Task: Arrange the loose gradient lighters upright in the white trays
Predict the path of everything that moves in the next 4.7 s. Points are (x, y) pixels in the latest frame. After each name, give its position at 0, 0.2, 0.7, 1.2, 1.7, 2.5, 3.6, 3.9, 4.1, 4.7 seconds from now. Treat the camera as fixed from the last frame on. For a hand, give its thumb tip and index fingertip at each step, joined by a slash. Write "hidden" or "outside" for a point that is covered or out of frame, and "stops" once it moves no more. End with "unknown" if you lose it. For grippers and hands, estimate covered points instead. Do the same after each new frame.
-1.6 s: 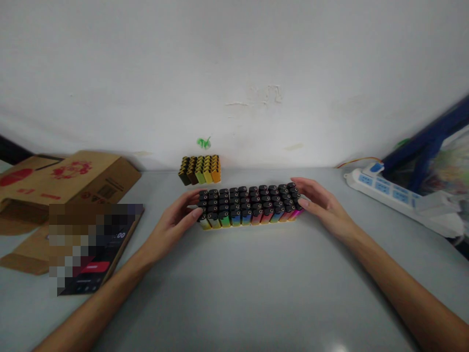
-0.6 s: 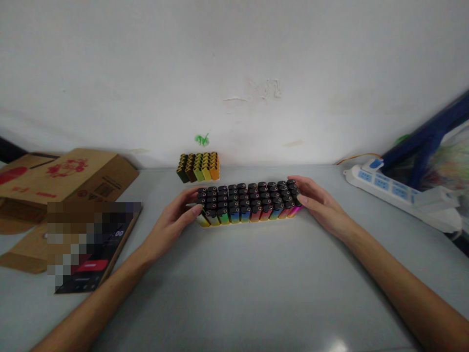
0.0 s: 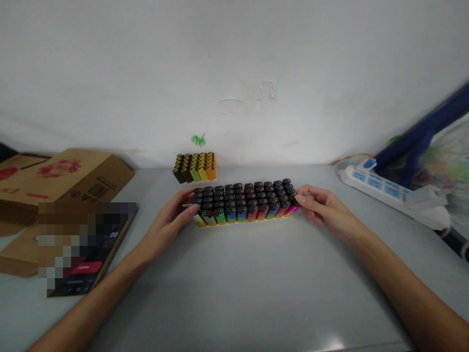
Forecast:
magenta-gold gradient lighter: (292, 207) (292, 207) (292, 207) (292, 207) (292, 207) (292, 207) (292, 207) (292, 207) (294, 211) (300, 224)
left hand: (199, 204)/(203, 189) (200, 203)/(204, 188) (200, 203)/(204, 190) (199, 203)/(203, 191) (199, 203)/(203, 190) (199, 204)/(203, 189) (215, 227)/(207, 187) (216, 226)/(206, 190) (215, 224)/(206, 191) (175, 202)/(179, 186)
right hand: (295, 197)/(298, 203) (296, 198)/(296, 205) (294, 203)/(294, 206) (292, 206)/(292, 206) (294, 210)/(289, 205) (294, 211)/(291, 206) (279, 220)/(282, 179) (291, 217)/(298, 192) (292, 215)/(295, 202) (300, 210)/(302, 196)

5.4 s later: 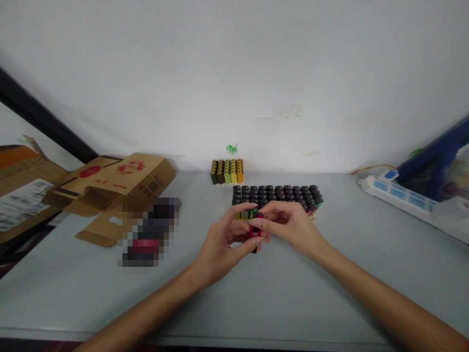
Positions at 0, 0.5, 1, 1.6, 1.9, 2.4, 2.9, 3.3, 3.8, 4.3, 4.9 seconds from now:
magenta-gold gradient lighter: (256, 230) (255, 231) (256, 232) (208, 193) (206, 201) stops
green-gold gradient lighter: hidden hidden hidden hidden hidden (318, 204) (318, 204) (317, 200) (326, 194) (327, 211) (325, 227)
magenta-gold gradient lighter: hidden hidden hidden hidden hidden hidden hidden (318, 193) (325, 189) (324, 209) (324, 202)
left hand: (266, 241)/(257, 211) (263, 239)/(258, 211) (264, 241)/(257, 215) (215, 197)/(209, 181) (212, 203)/(213, 191) (215, 199)/(213, 192) (220, 195)/(214, 176) (248, 219)/(233, 179) (248, 218)/(236, 180) stops
right hand: (253, 228)/(258, 223) (255, 230)/(257, 228) (257, 234)/(257, 228) (301, 198)/(293, 194) (330, 188)/(326, 186) (319, 194)/(316, 194) (304, 218)/(302, 185) (311, 216)/(305, 189) (324, 200)/(323, 184) (322, 209)/(312, 198) (315, 213)/(306, 187)

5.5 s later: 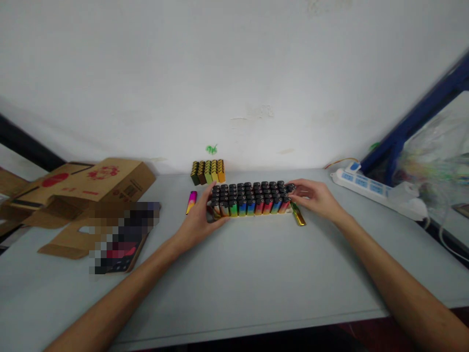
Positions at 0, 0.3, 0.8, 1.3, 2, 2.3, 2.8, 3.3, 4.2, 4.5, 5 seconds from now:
silver-gold gradient lighter: (289, 192) (306, 191) (304, 208) (306, 215) (306, 215) (306, 215) hidden hidden hidden hidden hidden
bunch of red and green gradient lighters: hidden hidden (284, 199) (285, 197) (288, 194) (293, 193) (304, 201) (304, 205) hidden hidden hidden
silver-gold gradient lighter: hidden hidden hidden hidden hidden hidden (284, 193) (284, 193) (283, 194) (284, 193) (293, 187)
right hand: (287, 197)/(284, 187) (303, 189)/(298, 184) (297, 203)/(292, 194) (287, 211)/(281, 177) (289, 205)/(284, 180) (289, 200)/(287, 187) (296, 201)/(300, 202) (292, 197)/(292, 192) (281, 208)/(276, 193) (282, 205)/(279, 191) (294, 191)/(291, 183)

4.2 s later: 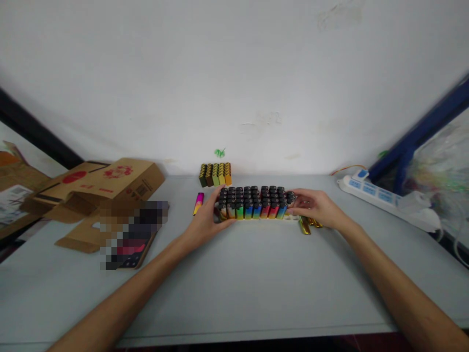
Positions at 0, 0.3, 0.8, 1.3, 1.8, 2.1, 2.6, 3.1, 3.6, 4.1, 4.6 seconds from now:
silver-gold gradient lighter: (289, 198) (290, 197) (300, 192) (307, 206) (309, 214) hidden hidden hidden hidden hidden hidden
blue-gold gradient lighter: (283, 210) (283, 210) (283, 210) (283, 210) (283, 210) (285, 205) (310, 204) (312, 213) hidden hidden hidden
bunch of blue-green gradient lighters: hidden hidden hidden hidden hidden hidden (282, 203) (282, 203) (284, 201) (289, 200) (312, 204)
right hand: (287, 212)/(281, 197) (288, 209)/(285, 195) (301, 196)/(297, 188) (302, 206)/(298, 197) (300, 205)/(297, 195) (289, 205)/(285, 198) (305, 196)/(301, 194) (299, 199)/(296, 194) (277, 216)/(276, 183) (287, 206)/(283, 193) (304, 202)/(304, 199)

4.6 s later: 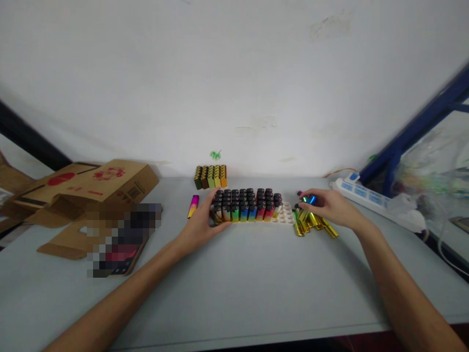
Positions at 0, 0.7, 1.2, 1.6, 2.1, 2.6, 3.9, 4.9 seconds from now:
bunch of metallic gradient lighters: (278, 199) (278, 199) (278, 199) (279, 203) (301, 195) (308, 208) (318, 249) (318, 249)
magenta-gold gradient lighter: hidden hidden hidden hidden (276, 206) (276, 206) (306, 207) hidden
right hand: (299, 204)/(299, 202) (300, 211)/(295, 194) (289, 207)/(286, 190) (274, 215)/(271, 201) (297, 198)/(296, 195) (300, 208)/(300, 205) (302, 196)/(299, 195) (264, 216)/(265, 187)

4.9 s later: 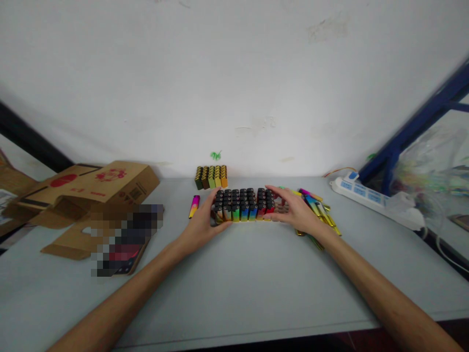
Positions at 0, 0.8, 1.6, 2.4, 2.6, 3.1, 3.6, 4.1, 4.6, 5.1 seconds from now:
red-gold gradient lighter: (270, 206) (286, 200) (288, 202) (307, 213) (304, 213) (339, 257) stops
bunch of magenta gradient lighters: hidden hidden hidden (268, 205) (268, 205) (268, 205) (270, 202) (300, 195) (310, 201) hidden
right hand: (265, 215)/(265, 187) (285, 197)/(283, 194) (278, 199)/(274, 197) (304, 203)/(305, 208) (305, 203)/(304, 203) (272, 212)/(268, 192) (269, 208)/(268, 193) (295, 193)/(292, 185) (303, 204)/(299, 198) (295, 198)/(293, 197)

